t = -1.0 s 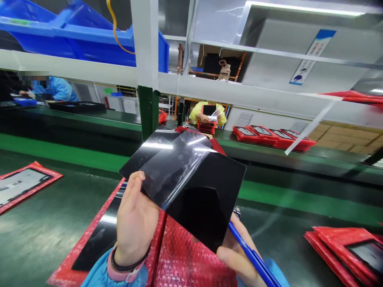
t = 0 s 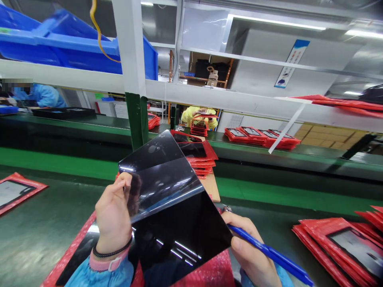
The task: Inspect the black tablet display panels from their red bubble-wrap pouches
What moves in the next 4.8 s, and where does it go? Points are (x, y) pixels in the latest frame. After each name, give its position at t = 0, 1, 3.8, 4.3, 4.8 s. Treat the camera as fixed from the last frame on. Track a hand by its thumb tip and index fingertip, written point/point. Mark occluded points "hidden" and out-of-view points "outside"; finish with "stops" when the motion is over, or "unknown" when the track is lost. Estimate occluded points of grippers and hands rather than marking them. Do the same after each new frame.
black tablet display panel: (172, 209) (180, 219) (222, 228) (215, 230) (215, 230)
blue pen: (269, 254) (239, 254) (267, 217) (263, 217) (259, 213)
left hand: (124, 179)/(124, 186) (140, 198)/(150, 208) unknown
right hand: (235, 238)/(218, 223) (203, 251)/(208, 197) (243, 207)/(256, 204) (238, 205)/(249, 204) (237, 203)/(247, 204)

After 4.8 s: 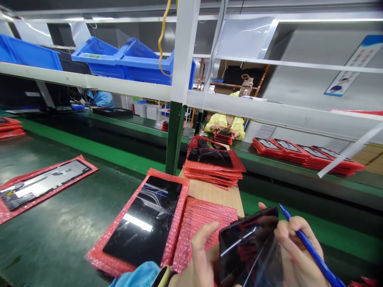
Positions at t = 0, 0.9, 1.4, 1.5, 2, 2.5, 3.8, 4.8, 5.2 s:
black tablet display panel: (250, 251) (253, 251) (248, 255) (248, 255) (245, 257) (242, 267) (194, 240) (209, 262) (209, 262)
blue pen: (310, 248) (293, 240) (291, 239) (290, 240) (294, 244) (297, 242) (357, 189) (359, 192) (377, 196)
white tape strip: (348, 151) (348, 151) (348, 151) (348, 151) (348, 151) (348, 151) (361, 153) (355, 151) (364, 149)
left hand: outside/(214, 224) (221, 273)/(241, 252) (205, 227)/(232, 254) (203, 225)/(233, 251) (216, 224)/(215, 218) (204, 192)/(209, 193) (208, 198)/(205, 197) (321, 168)/(311, 167) (314, 161)/(308, 163)
right hand: (278, 228)/(290, 232) (269, 231)/(280, 232) (269, 233)/(279, 233) (269, 234)/(277, 232) (257, 222)/(267, 218) (264, 215)/(274, 212) (340, 167)/(334, 164) stops

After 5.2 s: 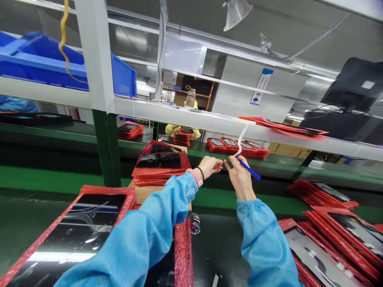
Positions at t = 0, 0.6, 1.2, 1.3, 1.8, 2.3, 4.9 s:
blue pen: (249, 169) (169, 203) (147, 210) (149, 207) (144, 209) (144, 207) (219, 260)
left hand: (222, 152)/(222, 154) (150, 194)/(151, 204) (138, 199)/(141, 203) (133, 200)/(137, 202) (119, 203)/(122, 209) (122, 208)/(122, 212) unknown
right hand: (234, 154)/(233, 151) (150, 202)/(158, 196) (131, 206)/(136, 202) (134, 203)/(136, 197) (132, 208)/(134, 202) (135, 204)/(138, 198) (212, 246)/(209, 247)

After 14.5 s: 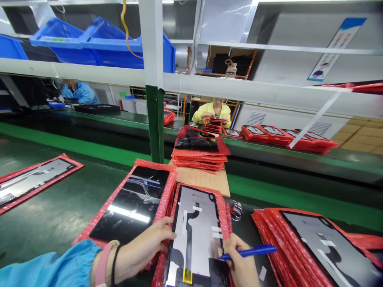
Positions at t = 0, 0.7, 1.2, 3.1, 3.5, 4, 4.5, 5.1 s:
blue pen: (248, 253) (307, 255) (320, 244) (297, 221) (255, 220) (240, 215) (257, 219) (266, 230)
black tablet display panel: (196, 238) (212, 207) (213, 193) (231, 184) (198, 166) (185, 164) (188, 163) (194, 178)
left hand: (180, 234)/(181, 224) (199, 186)/(198, 179) (196, 174)/(194, 165) (183, 162)/(183, 165) (152, 173)/(157, 174) (157, 196)/(162, 200) (137, 160)/(142, 160) (147, 159)/(148, 162)
right hand: (223, 235)/(234, 258) (268, 210)/(250, 210) (252, 195)/(246, 202) (275, 200)/(252, 197) (226, 202)/(247, 173) (213, 200)/(247, 174) (232, 210)/(237, 176) (232, 210)/(226, 198)

